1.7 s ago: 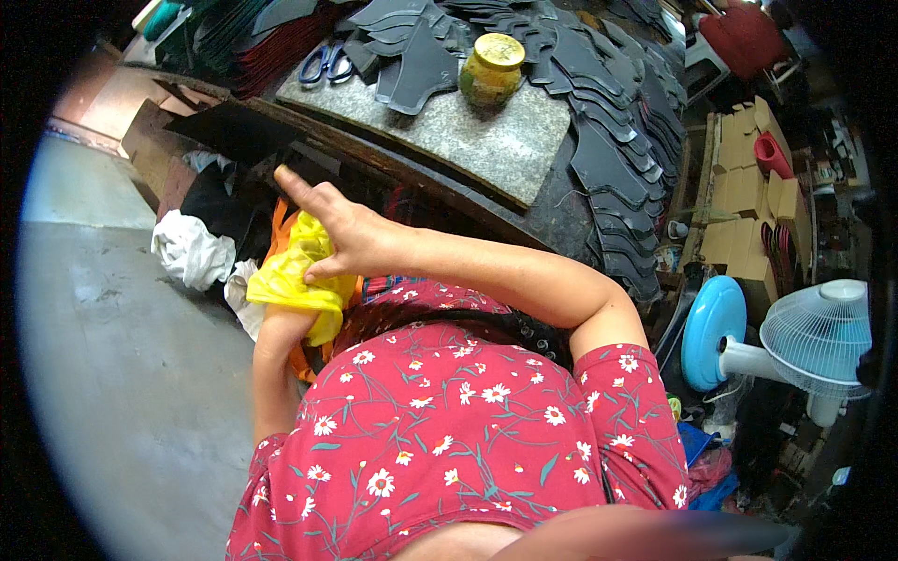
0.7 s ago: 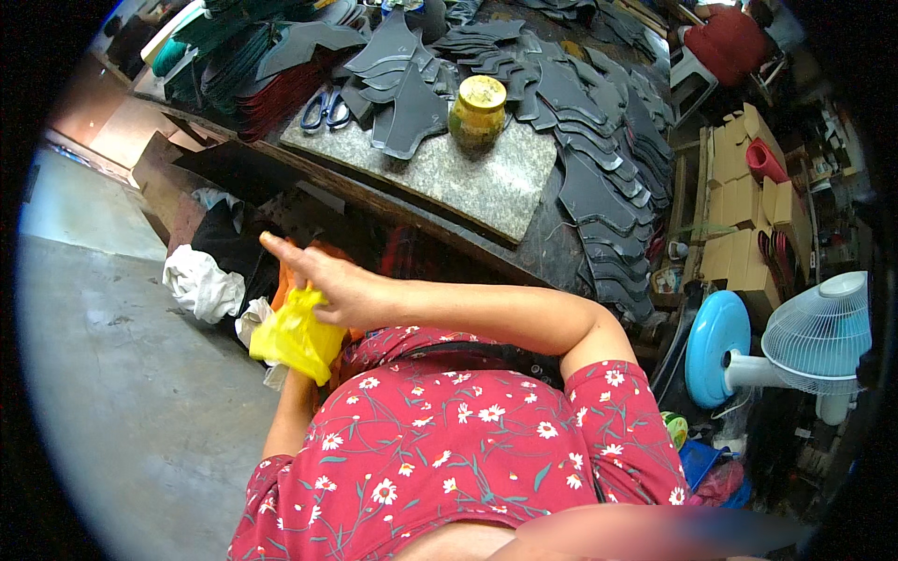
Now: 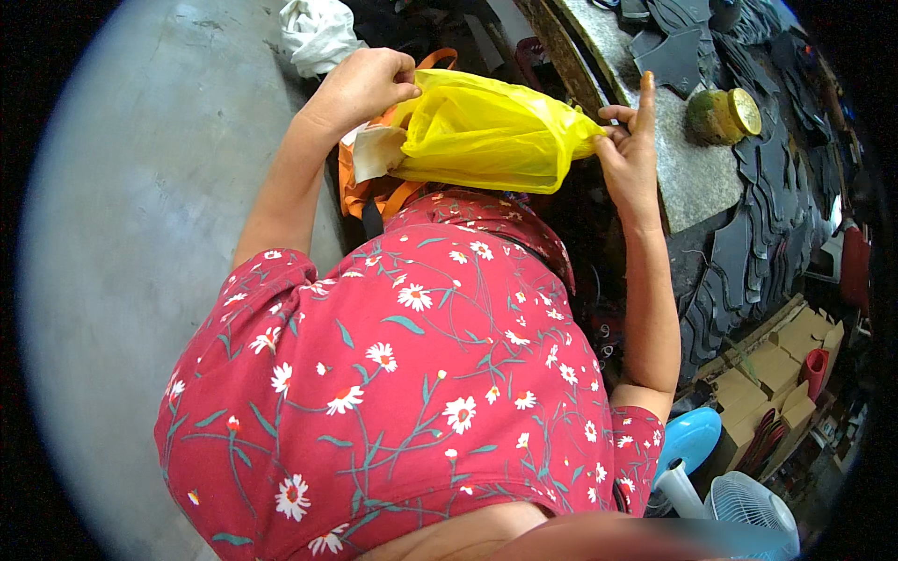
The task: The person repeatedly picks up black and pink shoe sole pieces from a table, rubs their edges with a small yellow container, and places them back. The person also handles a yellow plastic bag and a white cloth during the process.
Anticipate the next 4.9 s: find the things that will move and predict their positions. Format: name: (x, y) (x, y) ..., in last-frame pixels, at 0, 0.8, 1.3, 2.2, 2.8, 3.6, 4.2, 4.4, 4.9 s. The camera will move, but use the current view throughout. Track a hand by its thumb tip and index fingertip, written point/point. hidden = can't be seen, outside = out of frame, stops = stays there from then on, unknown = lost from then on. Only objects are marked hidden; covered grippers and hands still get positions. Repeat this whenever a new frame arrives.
yellow plastic bag: (491, 133) (472, 147) (470, 131) (472, 161) (480, 166) (563, 150) stops
orange tote bag: (365, 182) (358, 156) (353, 169) (353, 169) (409, 89) (417, 84) (470, 69) stops
white cloth: hidden hidden hidden hidden hidden hidden (336, 198) (407, 96) (767, 198)
left hand: (410, 95)/(402, 82) (426, 76)/(429, 75) (414, 104)/(433, 109) (437, 132)/(443, 125) (414, 123)/(419, 99) (406, 137)/(414, 130) (390, 142)/(384, 142) (358, 65)/(367, 57) (688, 167)/(695, 127)
right hand: (598, 136)/(648, 77) (503, 111)/(480, 43) (552, 83)/(580, 4) (486, 130)/(478, 45) (479, 144)/(449, 60) (719, 174)/(787, 188) (711, 176)/(769, 186) (710, 177)/(768, 187) (783, 251)/(821, 283)

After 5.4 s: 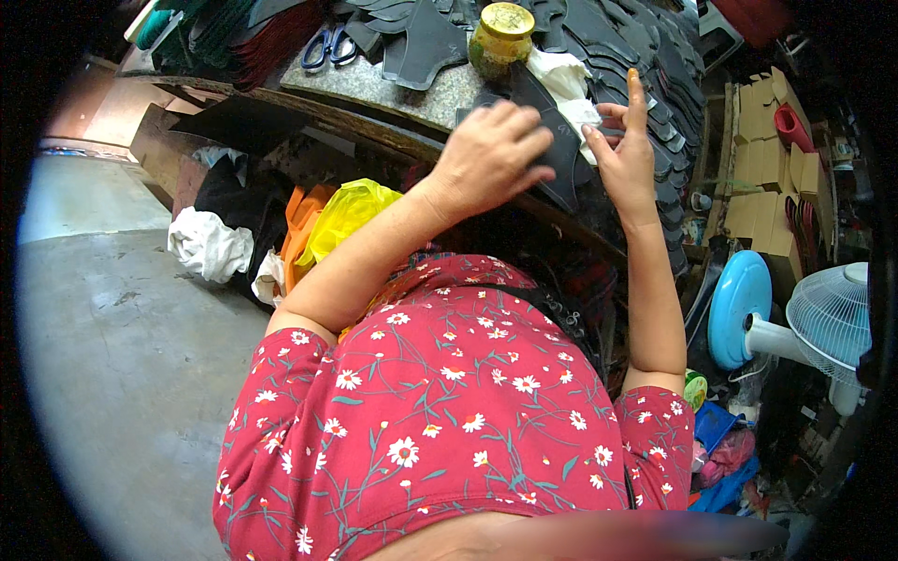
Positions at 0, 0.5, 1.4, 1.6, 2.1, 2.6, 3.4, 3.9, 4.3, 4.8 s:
black shoe piece: (550, 140) (553, 146) (544, 87) (541, 66) (532, 147) (522, 147) (506, 132) (509, 128) (536, 170) (614, 6)
left hand: (543, 175)/(546, 138) (524, 135)/(554, 85) (538, 74)/(550, 60) (517, 68)/(490, 60) (522, 126)/(536, 111) (509, 143)/(514, 149) (503, 122)/(509, 115) (503, 119)/(502, 127) (530, 186)/(537, 161) (513, 140)/(503, 156)
right hand: (586, 126)/(633, 73) (580, 159)/(624, 99) (614, 170)/(687, 122) (599, 154)/(662, 102) (586, 152)/(621, 89) (599, 155)/(589, 121) (560, 182)/(556, 132) (550, 201)/(519, 176) (573, 184)/(571, 117) (636, 17)/outside

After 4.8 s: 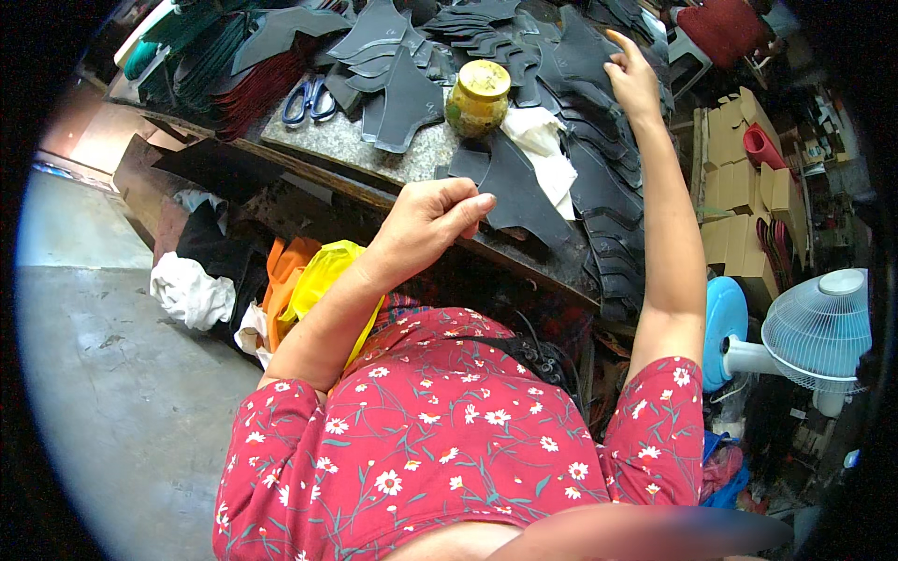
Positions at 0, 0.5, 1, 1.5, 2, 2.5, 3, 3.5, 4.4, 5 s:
white cloth: (543, 151) (543, 151) (543, 151) (543, 151) (543, 151) (570, 157) (666, 135) (334, 171) (268, 315) (268, 315)
yellow jar lid: (484, 79) (494, 81) (493, 67) (478, 52) (496, 77) (485, 77) (485, 77) (485, 77) hidden hidden
black shoe piece: (585, 56) (551, 68) hidden hidden hidden hidden hidden hidden hidden hidden
black shoe piece: (519, 189) (519, 189) (519, 189) (519, 189) (519, 189) (519, 189) (519, 189) (519, 189) (539, 195) (491, 210)
left hand: (487, 206)/(477, 220) (509, 103)/(491, 59) (496, 70)/(481, 58) (467, 40)/(468, 47) (482, 61)/(469, 46) (503, 233)/(513, 195) (536, 227)/(540, 163) (284, 196)/(300, 166) (429, 260)/(428, 239) (481, 199)/(478, 190)
right hand: (606, 62)/(611, 30) (583, 60)/(584, 32) (491, 109)/(524, 31) (479, 119)/(492, 85) (554, 142)/(558, 107) (637, 141)/(659, 100) (728, 137)/(764, 102) (635, 169)/(683, 110) (568, 226)/(601, 147) (582, 220)/(579, 179)

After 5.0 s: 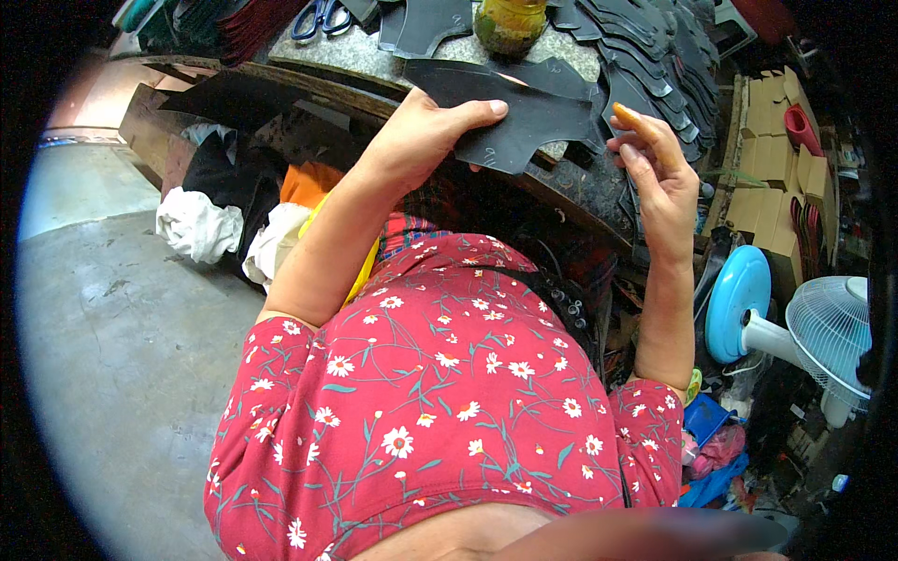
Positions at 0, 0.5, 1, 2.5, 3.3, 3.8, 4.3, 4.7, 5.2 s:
black shoe piece: (516, 119) (516, 113) (517, 107) (599, 4) hidden hidden hidden hidden hidden
black shoe piece: (504, 79) (504, 79) (504, 79) (504, 79) (504, 79) (576, 67) (558, 67) (534, 97) (517, 92)
left hand: (506, 112)/(503, 105) (498, 98)/(500, 89) (515, 91)/(520, 76) outside outside (541, 92)/(551, 56) (555, 73)/(549, 41) (523, 95)/(534, 62) (514, 85)/(525, 49)
right hand: (619, 148)/(618, 103) (603, 166)/(595, 124) (552, 193)/(566, 113) (615, 52)/(615, 11) (592, 71)/(599, 36) (618, 102)/(642, 43) (634, 95)/(702, 35) (608, 118)/(626, 60) (607, 133)/(597, 91)

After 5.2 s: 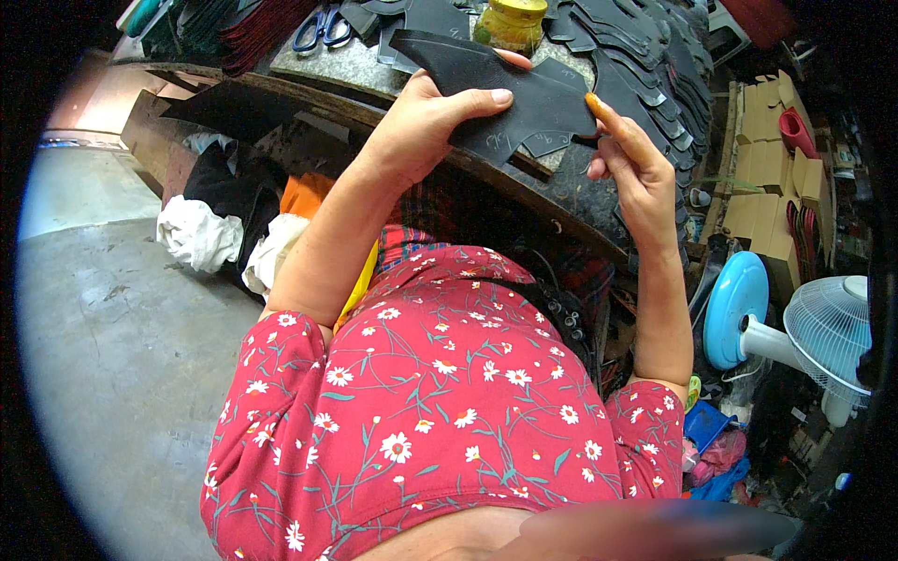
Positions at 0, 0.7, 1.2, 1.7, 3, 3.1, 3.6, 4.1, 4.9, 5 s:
black shoe piece: (512, 104) (521, 94) (629, 83) hidden hidden hidden hidden hidden hidden hidden
black shoe piece: hidden hidden (560, 92) (560, 92) (598, 75) (644, 116) (558, 140) (522, 106) (526, 102) (529, 102)
left hand: (509, 97)/(519, 62) (514, 89)/(521, 60) (526, 93)/(522, 69) (530, 10)/outside (533, 141)/(525, 126) (528, 124)/(526, 105) (546, 119)/(552, 113) (511, 105)/(513, 92) (517, 90)/(518, 81) (521, 91)/(523, 82)
right hand: (601, 143)/(590, 102) (554, 189)/(518, 162) (661, 92)/(673, 52) (620, 49)/(618, 17) (657, 96)/(641, 47) (691, 96)/(689, 49) (607, 112)/(607, 62) (608, 131)/(603, 84) (571, 168)/(575, 112) (564, 169)/(561, 115)

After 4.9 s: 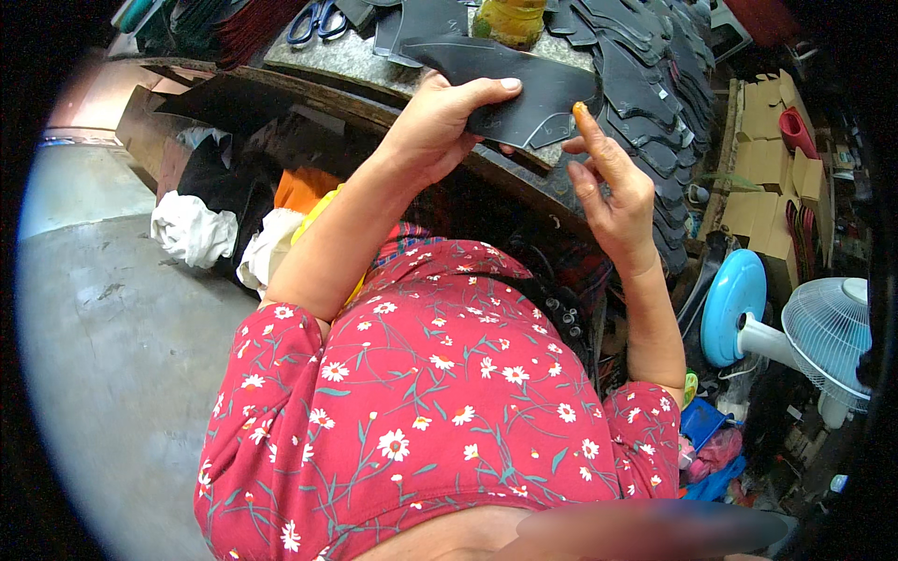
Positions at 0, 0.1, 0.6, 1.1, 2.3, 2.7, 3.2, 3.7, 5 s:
black shoe piece: (526, 95) (528, 96) (530, 97) (629, 61) hidden hidden hidden hidden hidden
black shoe piece: (543, 102) (543, 102) (543, 102) (543, 102) (543, 102) (545, 107) (542, 87) (515, 78) (513, 71)
left hand: (517, 83)/(518, 74) (522, 84)/(523, 75) (526, 98)/(528, 88) (513, 64)/(512, 44) outside (519, 119)/(516, 79) (545, 139)/(538, 102) (528, 114)/(540, 115) (531, 121)/(532, 124)
right hand: (571, 162)/(576, 106) (563, 164)/(561, 109) (574, 166)/(555, 128) (657, 68)/(658, 29) (550, 61)/(561, 27) (657, 110)/(661, 78) (599, 146)/(634, 84) (597, 124)/(604, 71) (585, 177)/(572, 144)

